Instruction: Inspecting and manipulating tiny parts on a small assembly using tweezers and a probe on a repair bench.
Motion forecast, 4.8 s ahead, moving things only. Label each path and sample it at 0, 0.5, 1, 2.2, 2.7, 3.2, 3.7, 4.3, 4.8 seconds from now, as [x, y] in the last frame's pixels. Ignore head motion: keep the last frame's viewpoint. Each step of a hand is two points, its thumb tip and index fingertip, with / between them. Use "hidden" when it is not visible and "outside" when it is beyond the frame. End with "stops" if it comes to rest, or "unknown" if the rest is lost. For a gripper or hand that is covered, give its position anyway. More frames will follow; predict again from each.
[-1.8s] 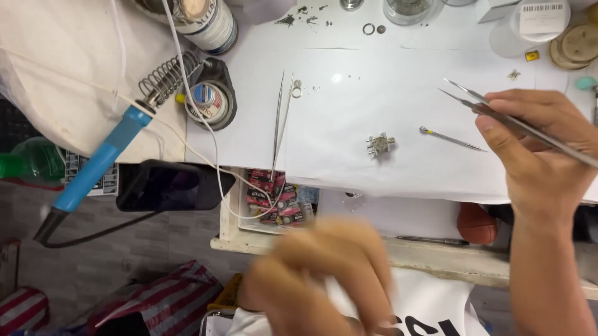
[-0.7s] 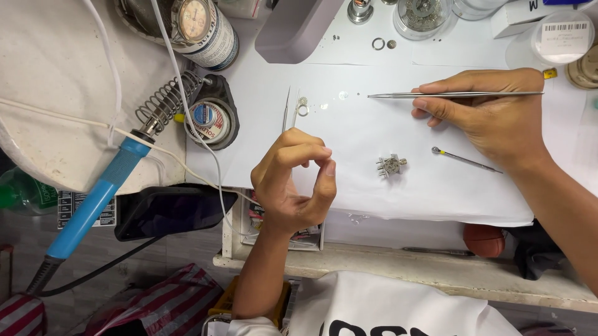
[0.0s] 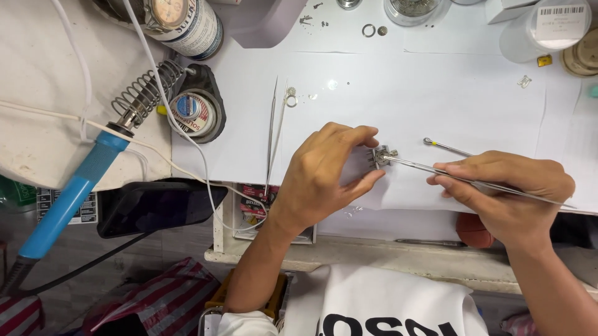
steel tweezers: [479, 183] [478, 183] [477, 183] [480, 194] [509, 156] [492, 166] [484, 176] [431, 94] [431, 93]
left hand: [386, 165]/[373, 136] [382, 162]/[372, 136] [382, 162]/[372, 135] [383, 161]/[373, 136] [378, 161]/[372, 135] [376, 162]/[371, 133] [368, 159]/[375, 133] stops
right hand: [437, 177]/[449, 172] [434, 176]/[447, 169] [435, 175]/[448, 168] [434, 180]/[455, 180] [473, 151]/[497, 145] [459, 154]/[482, 147] [448, 152]/[466, 154] [396, 101]/[404, 87] [393, 97]/[402, 83]

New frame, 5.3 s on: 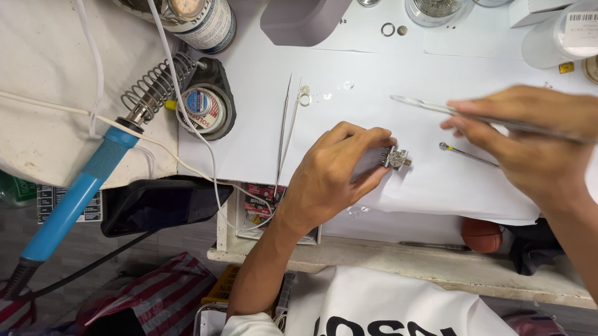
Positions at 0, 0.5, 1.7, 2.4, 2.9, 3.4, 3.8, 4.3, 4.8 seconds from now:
steel tweezers: [493, 120] [497, 200] stops
right hand: [453, 116]/[457, 107] [453, 189]/[468, 184] [454, 184]/[468, 178] stops

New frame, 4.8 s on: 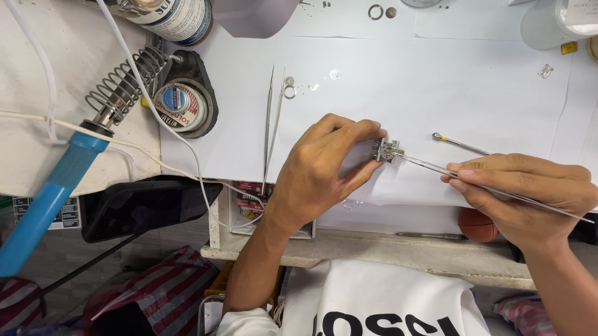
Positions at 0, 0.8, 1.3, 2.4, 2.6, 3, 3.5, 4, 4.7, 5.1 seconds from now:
steel tweezers: [496, 189] [492, 190] [492, 190] [492, 190] [494, 190] [517, 163] [522, 144] [423, 71] [415, 74] [415, 77]
right hand: [449, 179]/[463, 171] [445, 181]/[461, 174] [447, 179]/[461, 173] [448, 179]/[461, 173] [449, 179]/[462, 173] [484, 156]/[500, 147] [497, 137]/[519, 123] [382, 88]/[385, 62] [378, 91]/[376, 70] [381, 92]/[377, 74]

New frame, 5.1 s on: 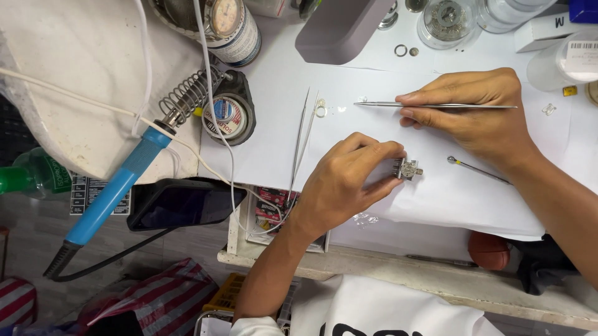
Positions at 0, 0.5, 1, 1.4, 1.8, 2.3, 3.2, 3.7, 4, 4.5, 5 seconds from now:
steel tweezers: [435, 105] [459, 153] [497, 190] [507, 173] [508, 168] [510, 167] [514, 218] [441, 106] [434, 107] [410, 113] [408, 118]
right hand: [404, 116]/[402, 101] [446, 155]/[431, 141] [491, 205]/[465, 184] [467, 163]/[480, 155] [467, 158]/[480, 151] [469, 156]/[479, 151] [492, 205]/[487, 205] [405, 111]/[409, 100] [395, 116]/[401, 101] [379, 120]/[380, 110] [379, 122]/[377, 113]

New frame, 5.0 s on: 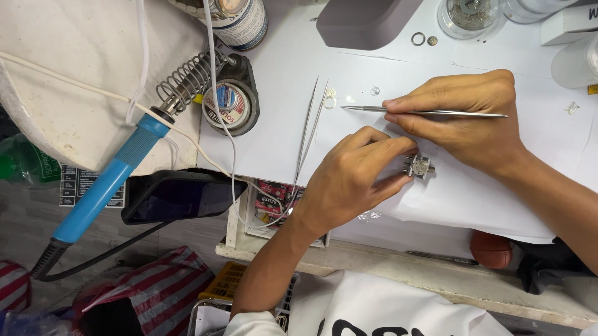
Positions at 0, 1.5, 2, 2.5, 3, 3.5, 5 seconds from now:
steel tweezers: [424, 112] [524, 218] [537, 209] [551, 199] [531, 196] [530, 195] hidden
right hand: [392, 115]/[391, 106] [474, 204]/[492, 204] outside/[596, 197] [504, 177]/[544, 180] [480, 176]/[509, 183] [476, 174]/[505, 183] unknown

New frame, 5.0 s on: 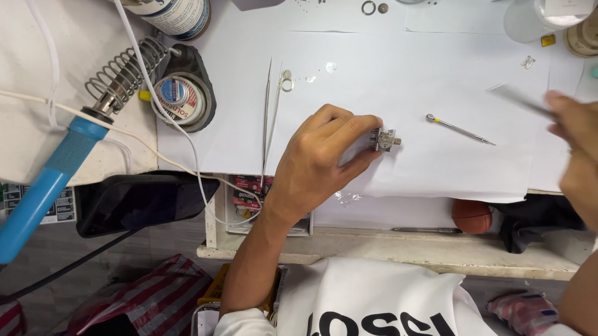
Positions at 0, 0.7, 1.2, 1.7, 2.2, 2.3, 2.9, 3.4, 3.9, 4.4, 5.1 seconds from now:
precision screwdriver with yellow band: [460, 131] [460, 131] [476, 89] [431, 109] [425, 108] [425, 108] [422, 109] [421, 109] [420, 112] stops

